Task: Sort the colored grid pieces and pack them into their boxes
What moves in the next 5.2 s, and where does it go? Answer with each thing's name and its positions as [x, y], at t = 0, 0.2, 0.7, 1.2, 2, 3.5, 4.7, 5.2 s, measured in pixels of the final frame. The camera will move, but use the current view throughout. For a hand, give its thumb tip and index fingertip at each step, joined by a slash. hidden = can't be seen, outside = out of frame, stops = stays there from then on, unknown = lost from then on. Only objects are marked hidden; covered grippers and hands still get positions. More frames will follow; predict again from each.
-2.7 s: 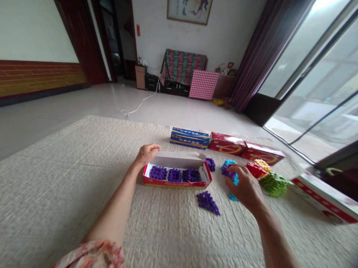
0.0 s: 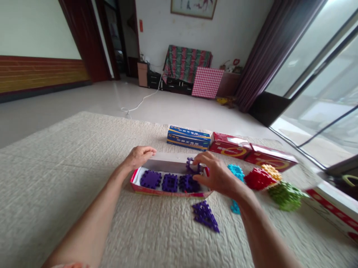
purple square frame piece: [194, 166] [174, 176] [171, 182] [171, 182] [171, 182] [171, 182] hidden hidden
solid purple square piece: hidden [210, 168] [210, 168] [211, 168] [200, 167] [148, 178] stops
purple four-hole square piece: hidden hidden hidden hidden [212, 171] [210, 169] [170, 181] [170, 181]
right hand: [198, 175]/[194, 166] [180, 184]/[174, 175] [200, 164]/[198, 161] [216, 172]/[209, 166] [203, 175]/[200, 169] [213, 173]/[208, 166] [178, 178]/[175, 171] [217, 172]/[210, 163]

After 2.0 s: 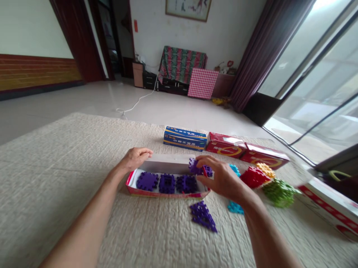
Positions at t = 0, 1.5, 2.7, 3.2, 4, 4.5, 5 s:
solid purple square piece: [196, 167] [144, 180] stops
purple four-hole square piece: [209, 171] [207, 168] [167, 182] stops
purple square frame piece: hidden hidden [204, 168] [207, 170] [201, 174] [187, 183] [187, 183]
right hand: [199, 175]/[196, 169] [210, 173]/[204, 166] [175, 179]/[172, 172] [213, 172]/[206, 163] [205, 181]/[197, 167] [216, 171]/[208, 162] [204, 173]/[202, 170]

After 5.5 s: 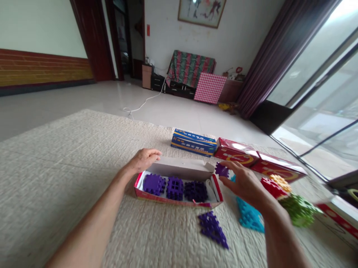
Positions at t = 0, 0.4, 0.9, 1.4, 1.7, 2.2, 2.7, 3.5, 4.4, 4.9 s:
red and green cardboard box: [178, 185] [176, 183] [177, 186] [179, 191] [179, 191] [179, 189] [178, 190] [177, 190] [177, 190] [173, 190]
solid purple square piece: [222, 171] [178, 183] [177, 186] stops
purple triangle piece: [212, 228] [212, 228] [212, 228] [212, 224] [210, 226] [211, 223] [214, 224] [199, 191] stops
purple triangle piece: hidden hidden hidden hidden hidden hidden hidden [215, 234] [215, 224] [189, 188]
right hand: [221, 176]/[218, 164] [183, 190]/[175, 175] [221, 189]/[217, 184] [218, 242]/[211, 215] [218, 243]/[211, 219] [221, 243]/[209, 220] [225, 239]/[213, 223] [221, 195]/[209, 186] [225, 238]/[219, 228] [193, 194]/[190, 182]

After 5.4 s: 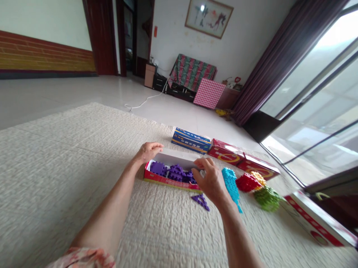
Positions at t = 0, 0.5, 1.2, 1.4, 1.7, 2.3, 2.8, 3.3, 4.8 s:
red and green cardboard box: [175, 171] [178, 173] [175, 170] [176, 169] [174, 169] [178, 171] [183, 172] [182, 176] [182, 177]
purple triangle piece: [201, 201] [201, 199] [179, 171] [164, 165] [160, 167] [160, 167] [160, 167] hidden hidden
left hand: [161, 149]/[163, 148] [160, 149]/[163, 148] [158, 147]/[162, 145] [156, 145]/[160, 144] [154, 143]/[158, 138] [154, 144]/[155, 142] [160, 151]/[159, 142] [159, 159]/[156, 155] [154, 167]/[157, 161]
right hand: [196, 170]/[194, 165] [202, 203]/[203, 196] [178, 175]/[181, 169] [162, 168]/[165, 161] [181, 157]/[184, 149] [211, 163]/[206, 160] [213, 163]/[209, 160] [211, 180]/[211, 166] [208, 177]/[210, 169]

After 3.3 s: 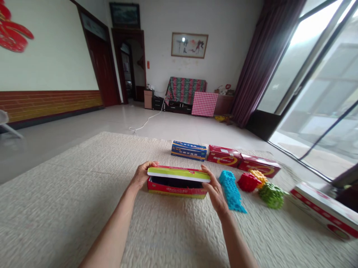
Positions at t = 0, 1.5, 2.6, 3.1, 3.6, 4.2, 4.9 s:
red and green cardboard box: [177, 182] [178, 183] [172, 175] [166, 170] [149, 152] [148, 147] [148, 147]
left hand: [158, 170]/[156, 167] [154, 178]/[157, 172] [148, 163]/[146, 160] [152, 168]/[136, 161] [140, 155]/[125, 152] [137, 150]/[125, 147] [181, 151]/[183, 150]
right hand: [204, 182]/[202, 169] [203, 180]/[205, 173] [192, 184]/[195, 176] [188, 184]/[188, 177] [167, 169]/[168, 158] [167, 164]/[167, 155] [195, 155]/[192, 151]

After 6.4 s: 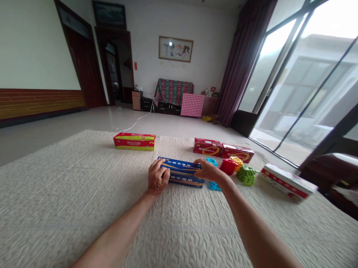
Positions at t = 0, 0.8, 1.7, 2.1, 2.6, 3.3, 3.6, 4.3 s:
left hand: [167, 170]/[168, 170] [161, 168]/[161, 159] [160, 168]/[156, 153] [160, 168]/[162, 157] [161, 165]/[163, 156] [157, 160]/[156, 161] [158, 161]/[160, 157] [161, 157]/[163, 156]
right hand: [197, 173]/[194, 164] [197, 173]/[191, 166] [198, 158]/[196, 158] [201, 152]/[200, 153] [197, 165]/[202, 147] [214, 163]/[212, 159] [210, 165]/[203, 164] [206, 167]/[203, 163]

